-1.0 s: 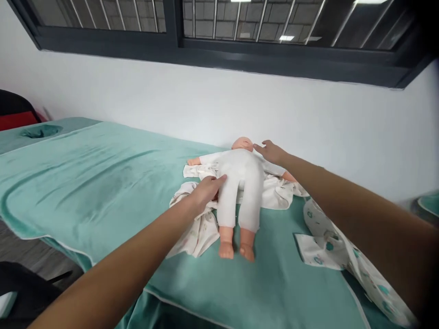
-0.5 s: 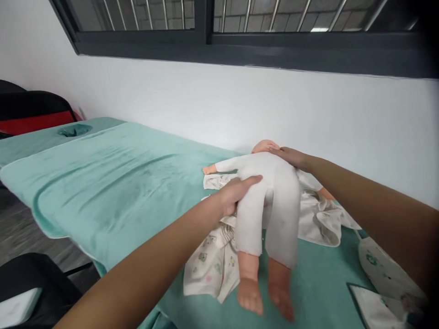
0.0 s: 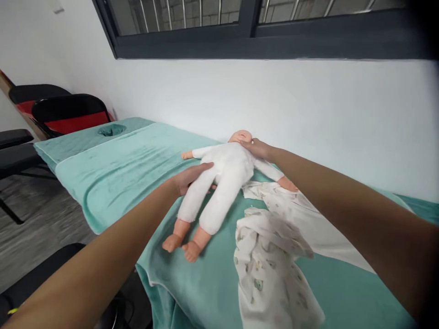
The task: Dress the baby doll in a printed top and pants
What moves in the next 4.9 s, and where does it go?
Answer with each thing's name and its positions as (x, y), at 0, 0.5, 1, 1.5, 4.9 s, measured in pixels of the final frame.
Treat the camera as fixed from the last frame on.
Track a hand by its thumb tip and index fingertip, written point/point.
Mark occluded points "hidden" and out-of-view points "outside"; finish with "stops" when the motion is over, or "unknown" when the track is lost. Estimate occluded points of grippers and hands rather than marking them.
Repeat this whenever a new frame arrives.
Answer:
baby doll: (228, 166) (214, 161) (224, 163) stops
cream baby clothes with pale print: (278, 238) (278, 238) (300, 235) outside outside
left hand: (213, 165)/(214, 167) (201, 162)/(195, 162) (306, 245)/(305, 223) outside (121, 314)/(128, 299)

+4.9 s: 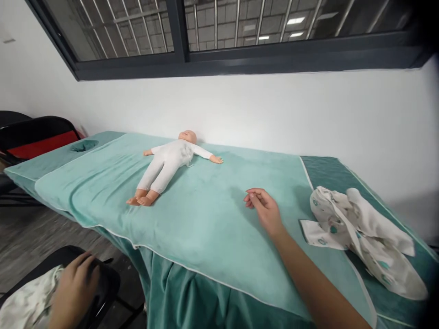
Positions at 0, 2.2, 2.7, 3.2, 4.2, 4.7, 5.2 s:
cream baby clothes with pale print: (29, 302) (58, 270) (58, 270) hidden hidden hidden hidden
white baby top with teal print: (381, 249) (246, 209) (243, 209) (244, 206) (244, 207) (242, 206) (241, 184)
white baby pants with teal print: (328, 221) hidden hidden (343, 225) (349, 235) (354, 225) (354, 225)
left hand: (111, 261)/(114, 249) (215, 187)/(223, 184) (213, 187)/(221, 183) (213, 187)/(221, 181) (212, 187)/(220, 181) (219, 180)/(218, 180) (235, 152)/(244, 152)

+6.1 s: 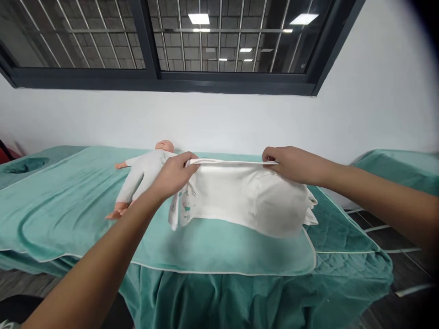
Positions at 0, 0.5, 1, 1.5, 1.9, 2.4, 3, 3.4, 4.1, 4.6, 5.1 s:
white baby top with teal print: (237, 194) (237, 192) (230, 206) (230, 205) (230, 204) (230, 203) (230, 200) (231, 199) (229, 193) stops
left hand: (199, 163)/(200, 166) (198, 159)/(191, 169) (220, 192)/(221, 187) (221, 182)/(215, 173) (219, 182)/(215, 169) (219, 183)/(215, 171) (219, 181)/(212, 169) (219, 181)/(213, 169) (220, 174)/(213, 168) (218, 174)/(212, 170) (218, 174)/(211, 173)
right hand: (266, 164)/(266, 164) (276, 162)/(275, 164) (236, 191)/(232, 183) (234, 185)/(237, 183) (235, 185)/(236, 183) (236, 187)/(242, 176) (239, 183)/(243, 171) (237, 182)/(242, 172) (232, 176)/(239, 168) (233, 176)/(240, 168) (232, 178)/(239, 172)

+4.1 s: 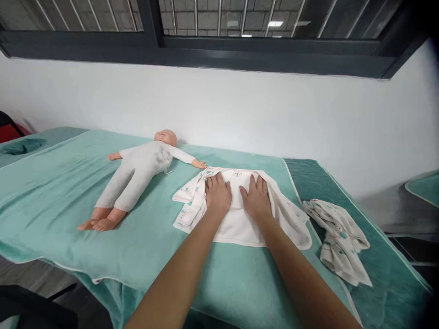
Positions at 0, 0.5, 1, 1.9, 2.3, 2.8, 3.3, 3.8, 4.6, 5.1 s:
white baby top with teal print: (237, 208) (236, 207) (234, 209) (231, 214) (230, 213) (223, 213) (226, 211) (228, 211) (229, 212) (232, 213)
left hand: (227, 182)/(219, 172) (225, 181)/(218, 174) (225, 180)/(217, 177) (219, 182)/(218, 179) (212, 192)/(221, 184) (178, 186)/(182, 185) (169, 178)/(167, 175) (189, 182)/(191, 187) (190, 219)/(192, 217) (220, 228)/(222, 226)
right hand: (243, 187)/(253, 175) (245, 186)/(255, 175) (243, 188)/(253, 179) (226, 184)/(225, 179) (224, 186)/(225, 178) (221, 188)/(225, 179) (221, 188)/(224, 179) (218, 189)/(214, 180) (217, 179)/(214, 174) (227, 184)/(224, 176)

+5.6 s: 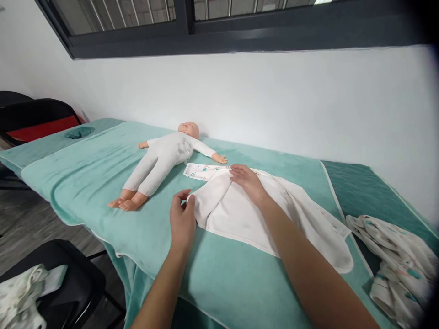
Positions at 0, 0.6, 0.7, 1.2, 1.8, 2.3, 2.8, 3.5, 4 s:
white baby top with teal print: (246, 212) (250, 210) (252, 211) (259, 210) (256, 205) stops
left hand: (192, 196)/(190, 192) (210, 209)/(214, 207) (210, 209)/(214, 207) (221, 215)/(225, 211) (279, 211)/(275, 206) (277, 213)/(277, 209) (275, 212)/(277, 211) (274, 212)/(278, 214) (275, 212)/(279, 214)
right hand: (232, 176)/(232, 168) (223, 186)/(222, 175) (232, 187)/(230, 175) (302, 195)/(310, 202) (310, 195)/(318, 198) (348, 190)/(339, 186) (337, 201)/(341, 203) (346, 206)/(352, 213) (361, 197)/(365, 196)

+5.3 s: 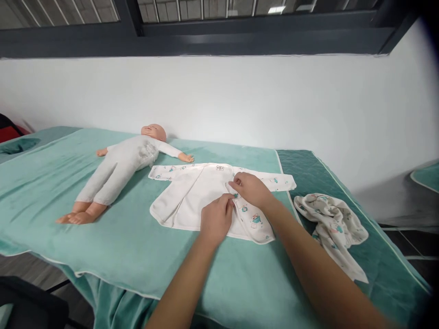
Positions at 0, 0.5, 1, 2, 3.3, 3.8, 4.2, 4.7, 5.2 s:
baby doll: (131, 154) (131, 154) (131, 154) (131, 154) (132, 153) (220, 169) (222, 176) (224, 182) (225, 185)
white baby top with teal print: (214, 198) (218, 197) (219, 200) (218, 200) (263, 216) (263, 216) (263, 216) (245, 219) (196, 203)
left hand: (229, 203)/(234, 198) (255, 215)/(243, 212) (284, 235)/(287, 230) (287, 245)/(290, 247) (116, 156)/(132, 165) (202, 178)/(210, 176) (199, 185)/(206, 181) (190, 182)/(196, 179) (185, 172)/(186, 174)
right hand: (231, 182)/(235, 186) (243, 174)/(244, 179) (259, 167)/(257, 171) (234, 184)/(236, 171) unknown

